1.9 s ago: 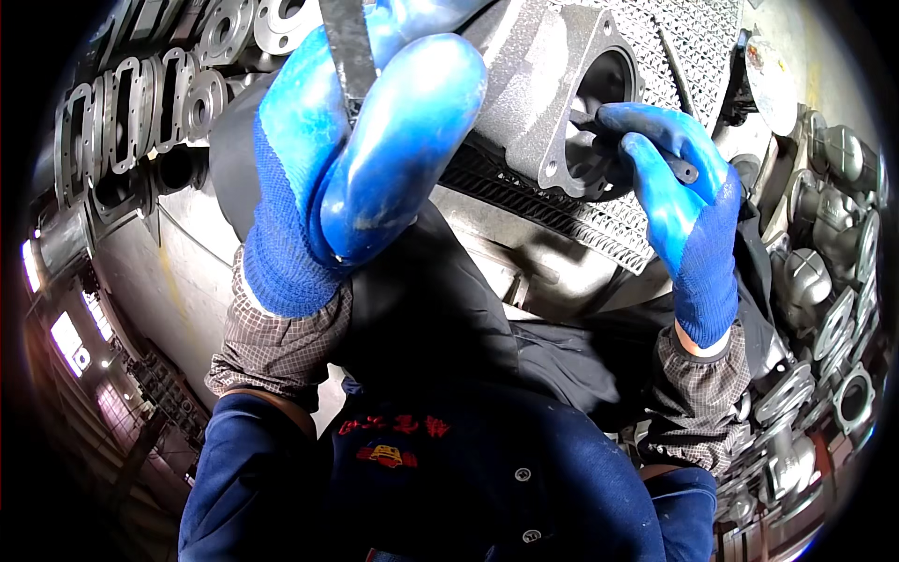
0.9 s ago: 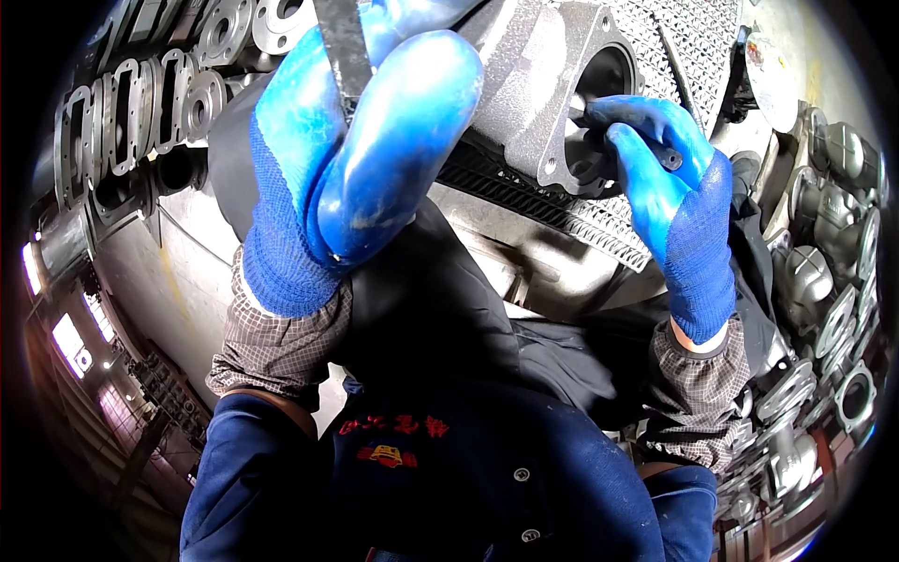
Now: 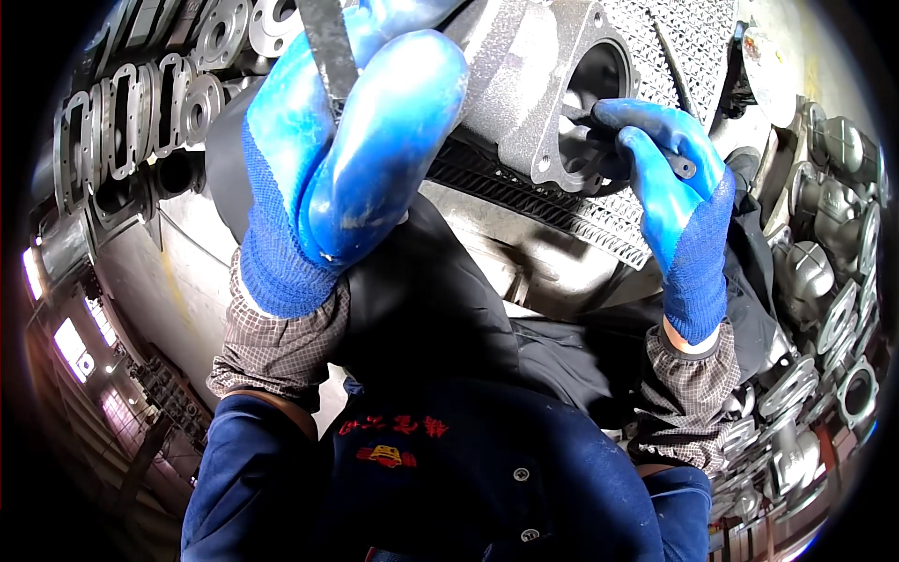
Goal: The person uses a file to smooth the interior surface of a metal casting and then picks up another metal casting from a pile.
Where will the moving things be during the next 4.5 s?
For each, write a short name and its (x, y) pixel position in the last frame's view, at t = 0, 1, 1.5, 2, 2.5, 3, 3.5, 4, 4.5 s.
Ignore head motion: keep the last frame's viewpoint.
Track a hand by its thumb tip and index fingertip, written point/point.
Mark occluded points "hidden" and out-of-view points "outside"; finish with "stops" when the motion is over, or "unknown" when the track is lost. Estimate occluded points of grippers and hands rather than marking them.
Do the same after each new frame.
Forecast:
flanged metal valve casting: (534, 84) (548, 84) (557, 83) (558, 86) (558, 90) (558, 95) (541, 96) stops
short flat metal file: (612, 133) (626, 140) (626, 131) (620, 133) (618, 131) (637, 138) (634, 128) (634, 144) (628, 134)
long file with taped handle: (327, 39) (340, 33) (355, 30) (352, 33) (349, 37) (345, 40) (321, 50) (322, 46) (329, 50)
left hand: (494, 128)/outside (549, 98)/outside (541, 158)/outside unknown
right hand: (629, 135)/(614, 112) (645, 144)/(629, 116) (644, 135)/(629, 111) (634, 141)/(621, 117) (635, 137)/(621, 114) (616, 121)/(604, 104) (651, 125)/(637, 100) (654, 150)/(642, 121) (647, 138)/(633, 117)

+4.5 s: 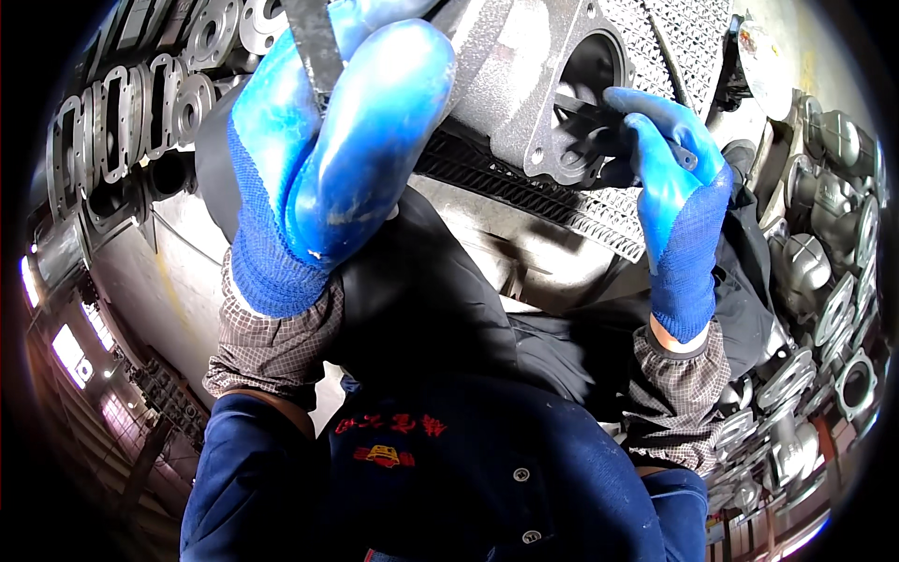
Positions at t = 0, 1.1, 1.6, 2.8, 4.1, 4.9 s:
short flat metal file: (618, 119) (624, 127) (608, 121) (597, 125) (614, 115) (596, 111)
left hand: (485, 95)/outside (596, 18)/outside (555, 64)/outside unknown
right hand: (637, 123)/(623, 102) (643, 125)/(625, 101) (627, 123)/(613, 100) (622, 163)/(604, 133) (636, 123)/(617, 100) (620, 113)/(601, 102)

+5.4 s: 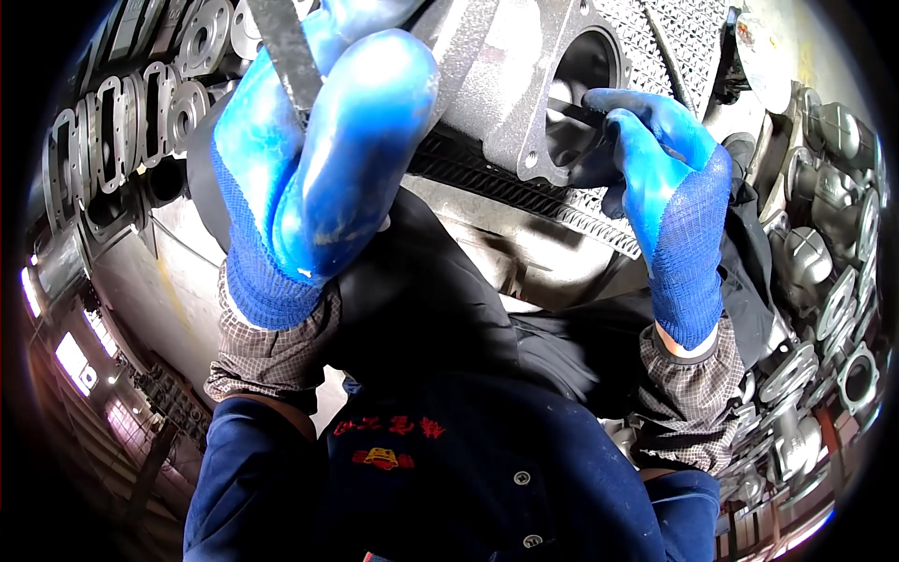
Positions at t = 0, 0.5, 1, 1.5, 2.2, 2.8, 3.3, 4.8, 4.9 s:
flanged metal valve casting: hidden (517, 78) (525, 74) (520, 74) (507, 80) (510, 79) (480, 81) (505, 76) (506, 74)
short flat metal file: (597, 119) (596, 114) (595, 104) (584, 109) (620, 100) (606, 122) hidden (690, 128) (721, 133)
long file with taped handle: hidden (290, 46) (278, 43) (275, 44) (257, 48) (273, 40) (307, 51) (242, 41) (234, 30)
right hand: (619, 117)/(597, 108) (613, 108)/(587, 100) (618, 109)/(590, 92) (606, 109)/(581, 92) (652, 110)/(625, 83) (633, 124)/(609, 107) (556, 55)/(548, 57) (760, 164)/(708, 120) (781, 188)/(733, 127)

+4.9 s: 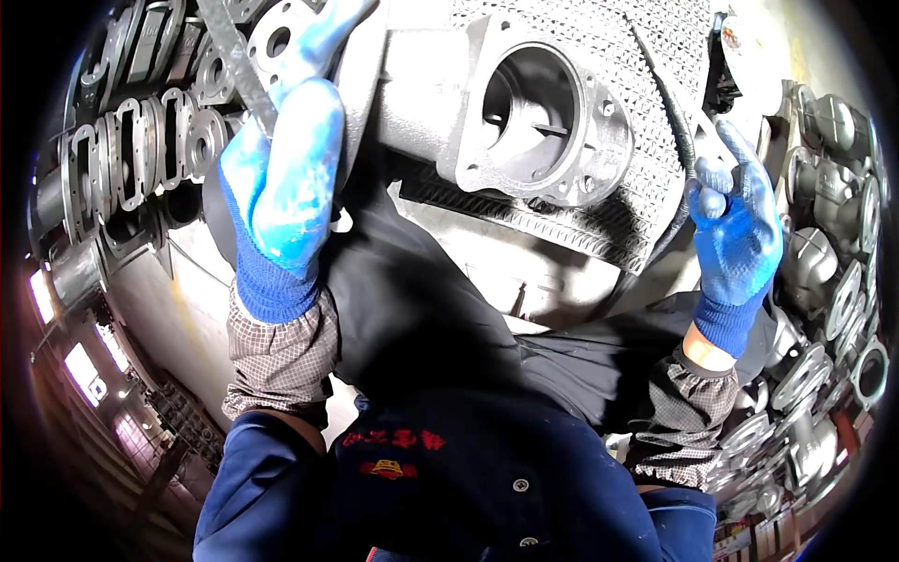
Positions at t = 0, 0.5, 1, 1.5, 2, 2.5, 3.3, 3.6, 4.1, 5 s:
flanged metal valve casting: (485, 107) (465, 106) (473, 103) (462, 113) (468, 116) (453, 117) (457, 107) (453, 107) (449, 106) (460, 107)
short flat metal file: (707, 140) (688, 154) (583, 155) (589, 137) (562, 142) (572, 115) (612, 89) (669, 87) (654, 109) (567, 115)
long file with taped handle: (244, 76) (212, 61) (222, 79) (294, 103) (303, 97) (305, 105) (242, 83) (227, 74) (226, 83) (296, 84)
left hand: (304, 76)/(335, 15) (330, 94)/(300, 18) (333, 93)/(320, 44) (365, 118)/(356, 59) (380, 80)/(387, 33) (362, 82)/(382, 30) (309, 91)/(308, 53) (288, 109)/(289, 94) (288, 100)/(287, 57) (333, 73)/(341, 54)
right hand: (770, 187)/(720, 133) (732, 188)/(704, 150) (643, 197)/(626, 160) (618, 169)/(603, 127) (611, 171)/(581, 136) (619, 139)/(594, 110) (669, 123)/(640, 84) (720, 121)/(696, 80) (701, 135)/(674, 95) (594, 114)/(577, 95)

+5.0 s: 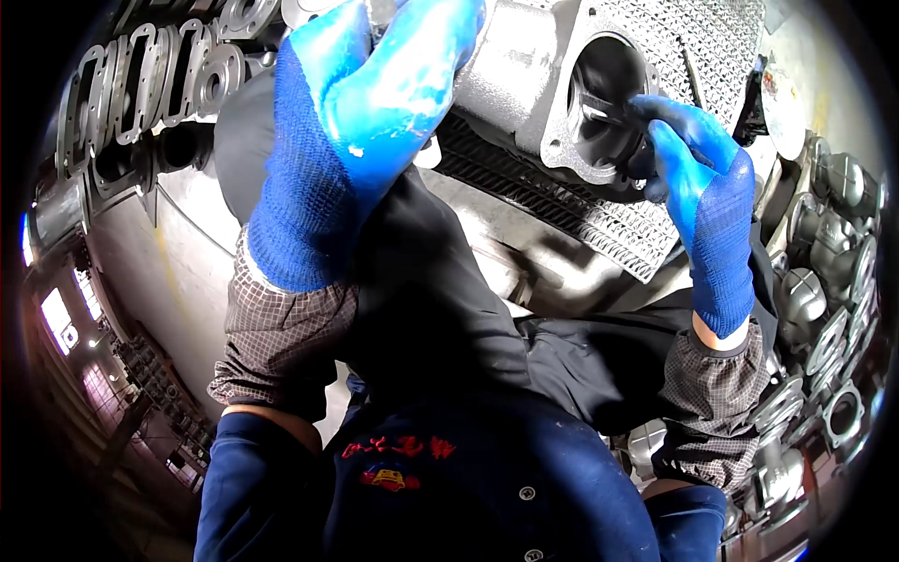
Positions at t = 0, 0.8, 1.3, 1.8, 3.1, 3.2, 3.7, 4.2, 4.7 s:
flanged metal valve casting: (555, 87) (548, 88) (547, 88) (550, 91) (591, 93) (591, 97) (694, 154) (576, 155) (606, 104)
long file with taped handle: (379, 14) hidden hidden hidden outside outside (671, 60) (765, 135) (799, 175)
left hand: (437, 11)/outside outside/(477, 29) (451, 9)/(468, 10) outside (477, 12)/outside (486, 13)/outside (458, 47)/(460, 6) (469, 57)/outside (429, 66)/outside
right hand: (657, 127)/(641, 105) (657, 123)/(643, 104) (665, 136)/(653, 113) (647, 149)/(634, 124) (712, 158)/(694, 153) (717, 169)/(700, 168) (476, 45)/outside outside (827, 211)/(810, 185)

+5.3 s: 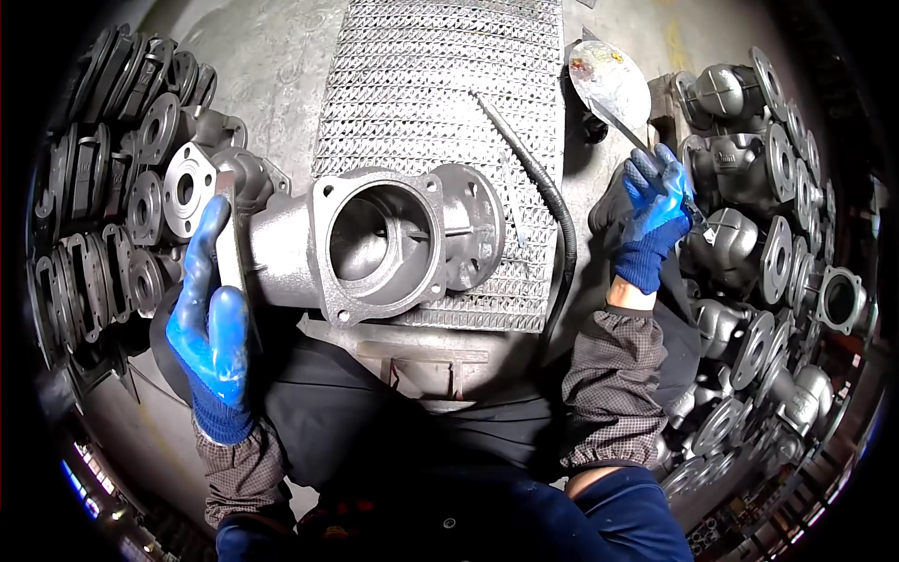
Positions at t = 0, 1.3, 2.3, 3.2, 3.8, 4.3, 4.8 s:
flanged metal valve casting: (358, 244) (331, 259) (347, 248) (349, 245) (346, 251) (398, 247) (348, 257)
long file with taped handle: (646, 150) (517, 259) (503, 273) (499, 269) (561, 205) (175, 227) (226, 292)
left hand: (218, 296)/(212, 217) (241, 274)/(222, 232) (253, 260)/(234, 202) (260, 265)/(239, 213) (243, 268)/(241, 213) (190, 317)/(208, 246) (176, 295)/(215, 225)
right hand: (679, 162)/(660, 149) (595, 265)/(561, 231) (530, 266)/(507, 241) (525, 260)/(504, 237) (579, 414)/(618, 227) (251, 297)/(220, 243) (556, 225)/(571, 214)

